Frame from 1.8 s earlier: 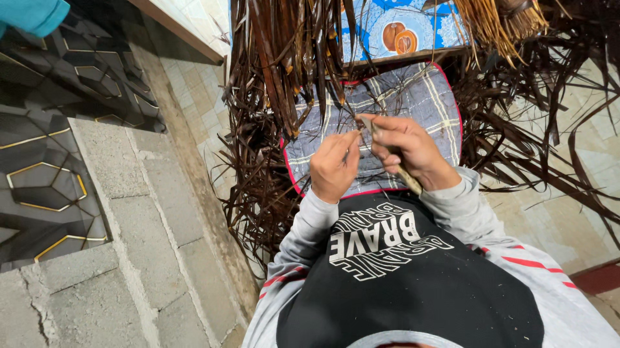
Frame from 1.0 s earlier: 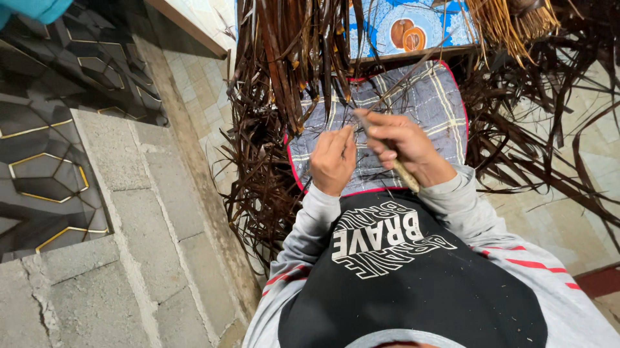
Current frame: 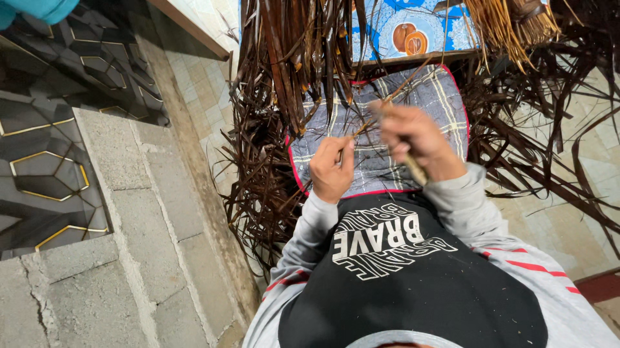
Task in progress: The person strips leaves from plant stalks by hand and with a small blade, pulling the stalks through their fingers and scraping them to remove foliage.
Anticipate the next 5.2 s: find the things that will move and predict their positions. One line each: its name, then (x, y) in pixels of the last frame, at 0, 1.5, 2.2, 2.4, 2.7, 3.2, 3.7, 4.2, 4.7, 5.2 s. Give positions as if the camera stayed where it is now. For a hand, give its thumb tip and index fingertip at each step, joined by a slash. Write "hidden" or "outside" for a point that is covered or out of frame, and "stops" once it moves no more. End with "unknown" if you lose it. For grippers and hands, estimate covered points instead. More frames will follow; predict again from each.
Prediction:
small knife with pale handle: (401, 150) (411, 144) (430, 129) (432, 128) (418, 134) (427, 126) (415, 133) (402, 147) (431, 130) (398, 156)
thin brown palm stalk: (389, 101) (403, 90) (405, 89) (404, 88) (396, 93) (395, 98) (388, 107) (388, 122) (395, 102) (395, 104)
left hand: (350, 142)/(352, 142) (341, 150)/(344, 149) (344, 152)/(346, 152) (345, 151)/(348, 151) (342, 145)/(343, 143) (344, 142)/(349, 137) (342, 144)/(347, 141) (343, 146)/(347, 142) (333, 149)/(337, 145) (338, 146)/(341, 143)
right hand: (386, 122)/(376, 107) (398, 114)/(382, 95) (417, 96)/(408, 73) (422, 92)/(412, 67) (409, 99)/(401, 73) (419, 92)/(416, 64) (398, 106)/(388, 85) (380, 123)/(359, 105) (422, 92)/(412, 76) (380, 140)/(364, 114)

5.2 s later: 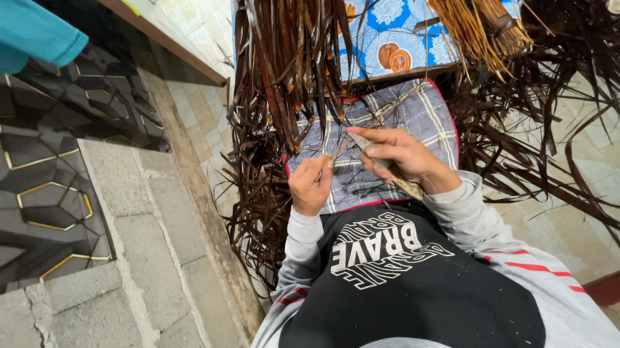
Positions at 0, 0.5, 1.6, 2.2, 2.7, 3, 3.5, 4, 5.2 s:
small knife with pale handle: (387, 166) (421, 139) (413, 154) (406, 159) (403, 160) (420, 154) (412, 158) (403, 163) (461, 132)
thin brown palm stalk: (380, 118) (385, 115) (380, 127) (381, 132) (381, 136) (384, 129) (381, 131) (382, 136) (382, 125)
left hand: (330, 160)/(333, 158) (329, 167)/(331, 163) (323, 169)/(327, 167) (332, 168)/(337, 167) (332, 169)/(338, 168) (333, 169)/(338, 168) (328, 169)/(331, 167) (332, 170)/(337, 169) (318, 166)/(323, 164)
right hand: (369, 152)/(352, 129) (413, 112)/(399, 81) (398, 138)/(376, 112) (393, 143)/(373, 125) (389, 145)/(364, 130) (406, 131)/(379, 117) (397, 134)/(371, 125) (388, 145)/(367, 129) (462, 96)/(441, 76)

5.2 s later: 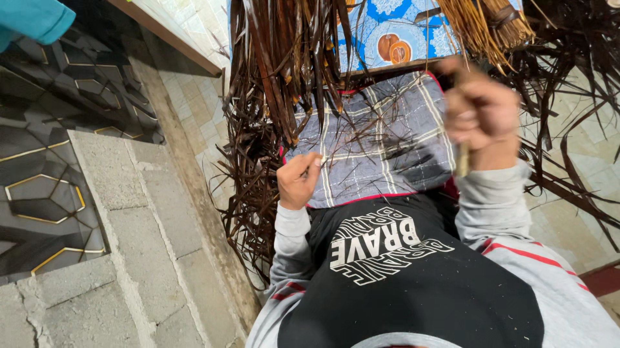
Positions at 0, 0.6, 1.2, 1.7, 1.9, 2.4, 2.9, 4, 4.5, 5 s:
small knife with pale handle: (463, 126) (404, 167) (390, 153) (380, 159) (381, 160) (417, 132) (388, 154) (410, 156) (389, 170) (388, 175)
thin brown palm stalk: (383, 118) (337, 138) (360, 113) (373, 106) (376, 107) (388, 104) (413, 74) (388, 118) (423, 88) (420, 93)
left hand: (317, 159)/(321, 157) (310, 121)/(321, 108) (347, 121)/(347, 111) (352, 134)/(352, 129) (348, 140)/(350, 136) (324, 158)/(328, 153) (350, 139)/(355, 132) (330, 158)/(337, 152) (345, 152)/(351, 146) (340, 157)/(345, 151)
right hand: (465, 88)/(444, 67) (393, 135)/(378, 123) (376, 128)/(362, 105) (365, 135)/(350, 115) (366, 135)/(350, 120) (406, 96)/(400, 74) (374, 128)/(364, 107) (386, 135)/(364, 116) (365, 153)/(345, 135) (363, 157)/(340, 137)

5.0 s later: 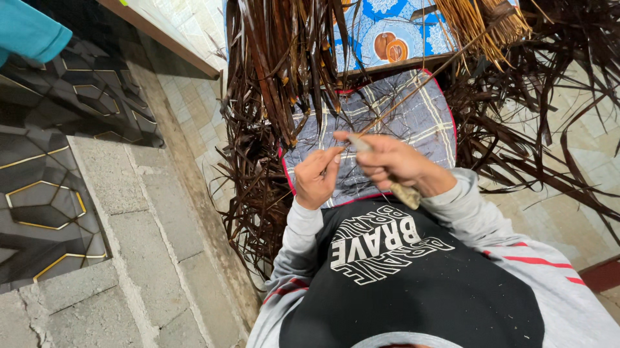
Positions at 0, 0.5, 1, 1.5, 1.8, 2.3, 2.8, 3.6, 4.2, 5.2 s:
small knife with pale handle: (385, 173) (412, 154) (384, 171) (395, 171) (421, 152) (397, 171) (419, 152) (413, 155) (411, 162) (401, 169)
thin brown palm stalk: (415, 91) (401, 99) (406, 101) (407, 98) (395, 104) (403, 106) (398, 104) (398, 101) (403, 96) (398, 111)
left hand: (337, 156)/(342, 150) (329, 159)/(336, 154) (354, 144)/(358, 139) (349, 150)/(354, 143) (339, 160)/(345, 154) (346, 156)/(352, 150) (338, 157)/(344, 151) (341, 155)/(347, 150) (343, 151)/(349, 143) (360, 150)/(365, 147)
right hand: (360, 156)/(336, 137) (395, 130)/(373, 103) (367, 150)/(348, 125) (377, 148)/(354, 124) (406, 124)/(388, 91) (376, 150)/(352, 131) (405, 122)/(387, 96) (400, 127)/(379, 105) (392, 135)/(370, 105) (380, 149)/(360, 134)

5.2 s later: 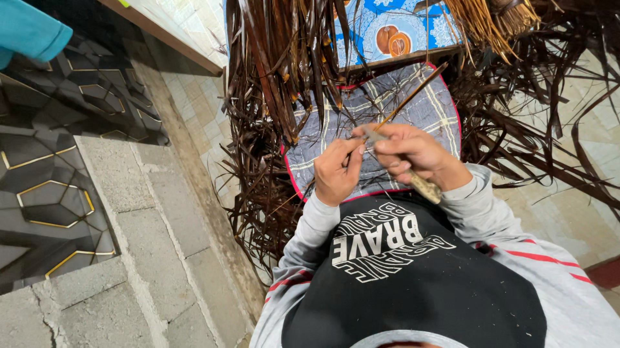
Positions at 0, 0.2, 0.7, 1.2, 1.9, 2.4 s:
small knife with pale handle: (402, 166) (413, 155) (411, 157) (426, 138) (410, 151) (414, 150)
thin brown palm stalk: (399, 107) (391, 111) (385, 115) (368, 118) (372, 118) (371, 123)
left hand: (361, 147)/(365, 144) (358, 154)/(361, 151) (354, 155)/(357, 154) (336, 156)/(338, 154) (343, 153)/(349, 147) (341, 155)/(346, 150)
right hand: (381, 146)/(360, 131) (395, 132)/(374, 113) (388, 137)/(365, 122) (408, 112)/(391, 82) (391, 129)/(371, 103) (396, 126)/(372, 106)

